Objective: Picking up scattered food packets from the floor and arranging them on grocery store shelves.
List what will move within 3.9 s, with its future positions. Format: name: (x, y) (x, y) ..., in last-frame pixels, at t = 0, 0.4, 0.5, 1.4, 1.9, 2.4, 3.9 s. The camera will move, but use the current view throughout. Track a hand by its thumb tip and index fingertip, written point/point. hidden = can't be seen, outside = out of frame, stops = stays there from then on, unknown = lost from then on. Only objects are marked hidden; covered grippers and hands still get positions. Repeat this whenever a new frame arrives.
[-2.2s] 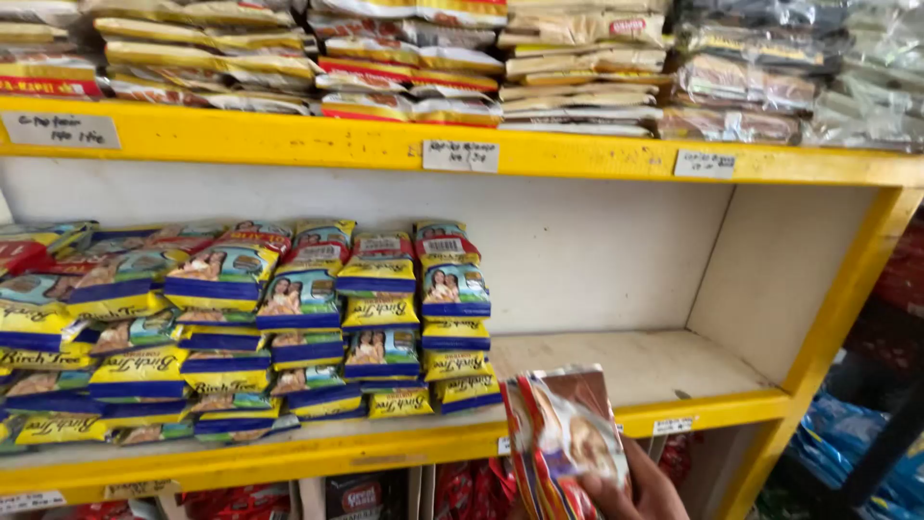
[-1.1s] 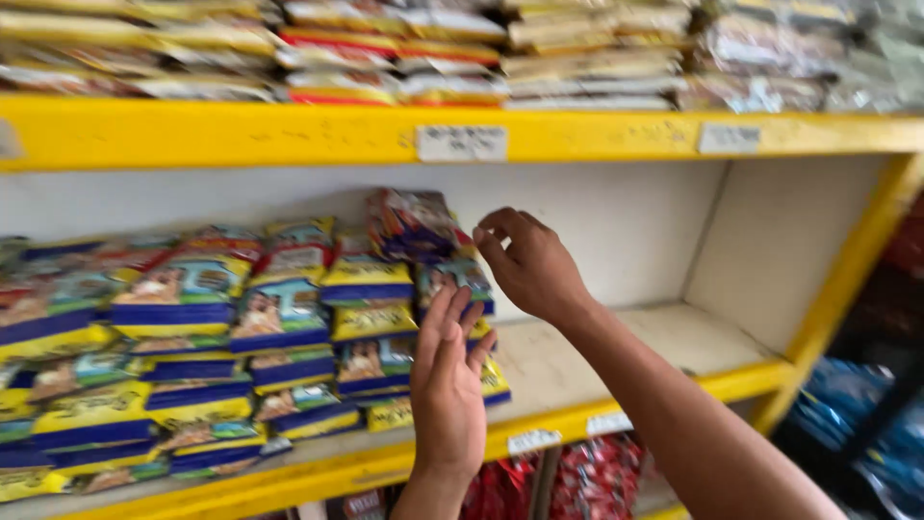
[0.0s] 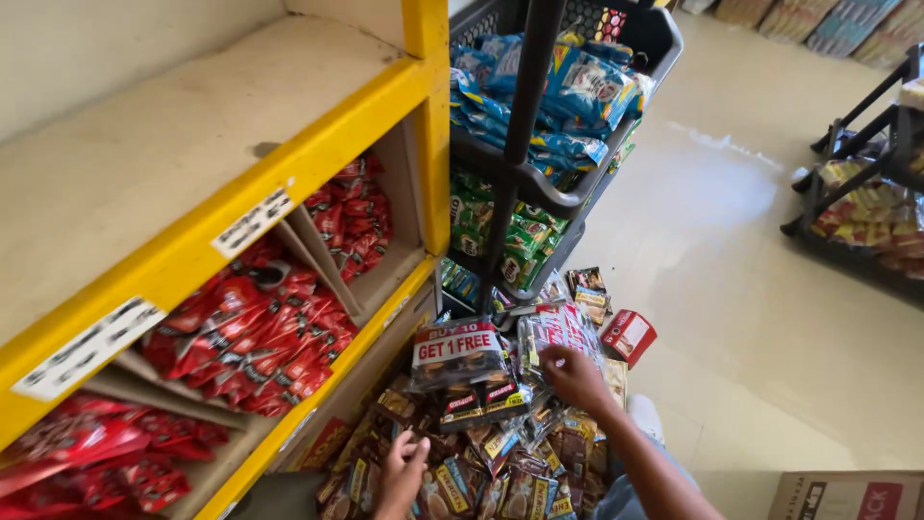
Kopiko pack with red promo label: (458, 355) (465, 354) (468, 356) (460, 419) (426, 349) (343, 179) (290, 64)
left hand: (426, 438)/(416, 436) (415, 390)/(415, 399) (427, 382)/(423, 389) (448, 457)/(444, 425) unknown
right hand: (538, 363)/(535, 358) (511, 366)/(514, 357) (499, 362)/(500, 364) (501, 442)/(495, 425) unknown

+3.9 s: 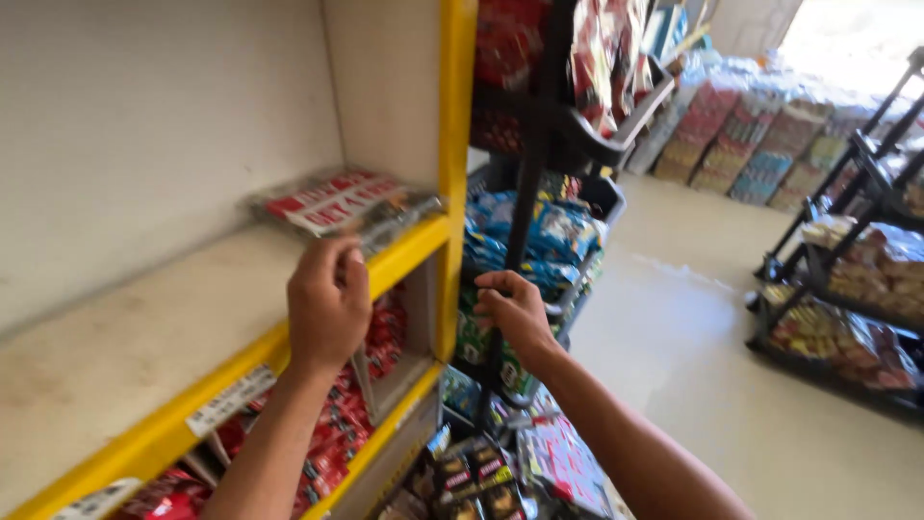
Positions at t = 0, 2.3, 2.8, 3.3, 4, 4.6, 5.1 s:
Kopiko pack with red promo label: (563, 462) (545, 509) (484, 451) (388, 357) (228, 254) (215, 259) (215, 259)
right hand: (485, 293)/(480, 284) (579, 491)/(567, 496) unknown

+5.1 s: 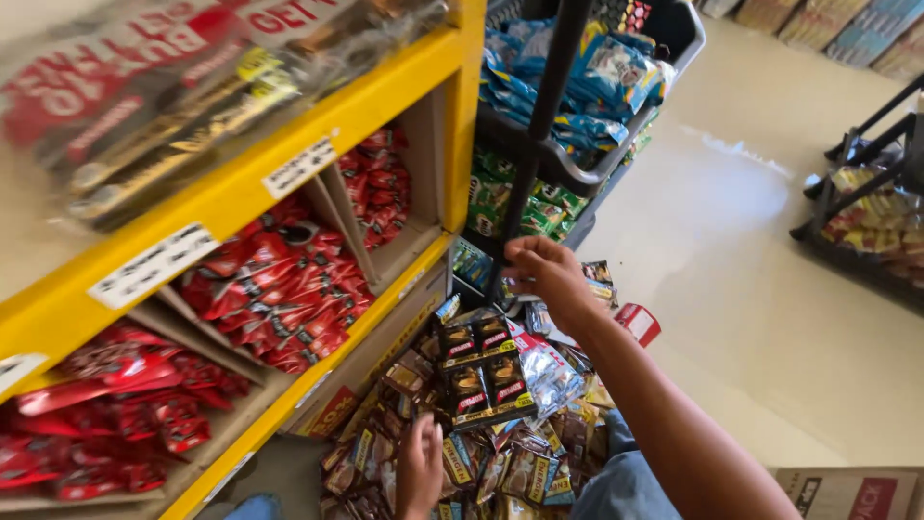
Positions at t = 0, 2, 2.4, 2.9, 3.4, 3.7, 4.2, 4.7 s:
black Kopiko sachet bundle: (484, 370) (386, 361) outside outside outside outside outside outside
left hand: (436, 427)/(432, 416) outside/(320, 456) outside outside outside outside outside outside
right hand: (516, 248)/(510, 249) (481, 411)/(479, 318) outside outside (23, 186)/(57, 173) (6, 184)/(15, 175) (58, 115)/(18, 103) outside

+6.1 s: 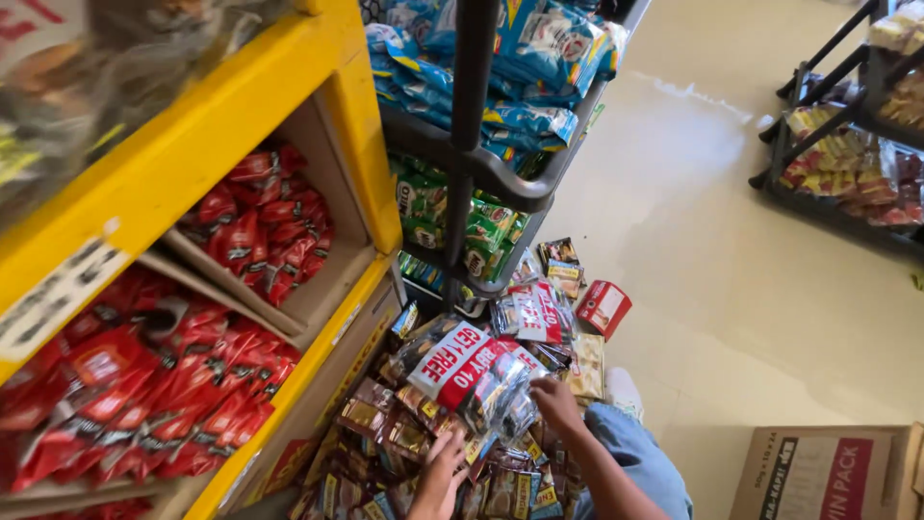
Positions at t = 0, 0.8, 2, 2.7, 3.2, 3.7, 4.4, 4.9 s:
Kopiko pack with red promo label: (474, 376) (481, 372) (347, 341) outside outside outside outside outside
left hand: (456, 433)/(454, 426) (461, 396)/(465, 404) outside/(263, 436) (105, 83)/outside (110, 72)/(29, 12) (245, 260)/(182, 172) (405, 320)/(402, 288) (510, 332)/(505, 329)
right hand: (531, 389)/(530, 380) (510, 394)/(517, 397) (640, 434)/(563, 288) outside outside outside (381, 137)/(370, 113) (609, 271)/(600, 264)

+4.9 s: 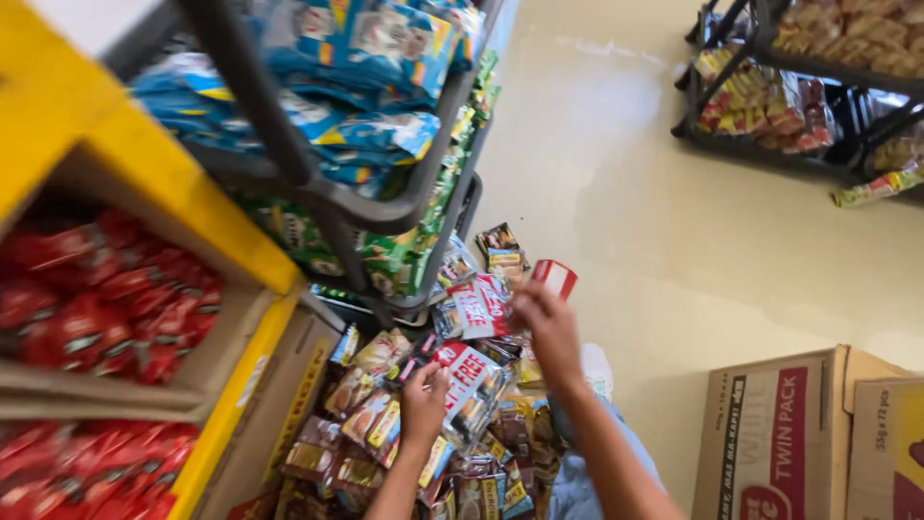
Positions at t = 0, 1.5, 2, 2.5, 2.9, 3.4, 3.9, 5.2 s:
Kopiko pack with red promo label: (475, 308) (458, 433) (377, 459) (199, 516) hidden hidden hidden hidden
right hand: (520, 298)/(512, 290) (487, 435)/(480, 424) unknown

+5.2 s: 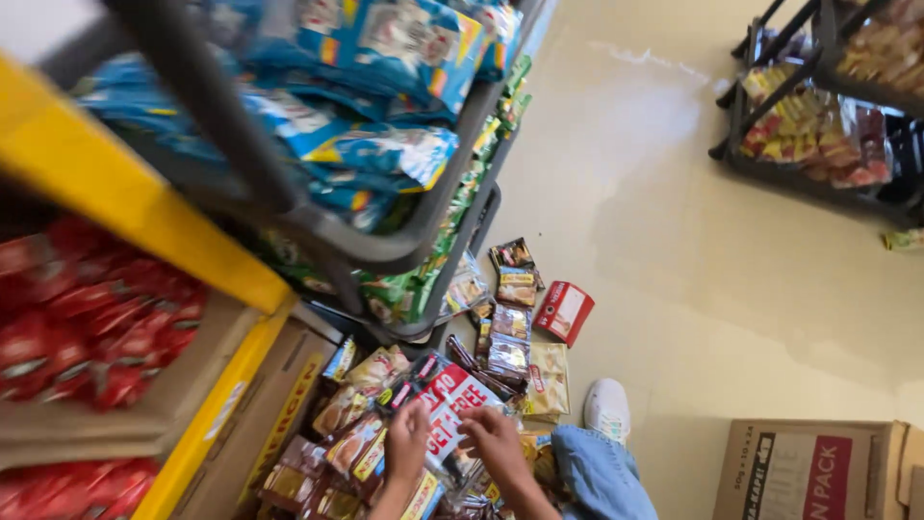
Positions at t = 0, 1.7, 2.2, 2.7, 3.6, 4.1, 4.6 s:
right hand: (465, 412)/(458, 410) outside unknown

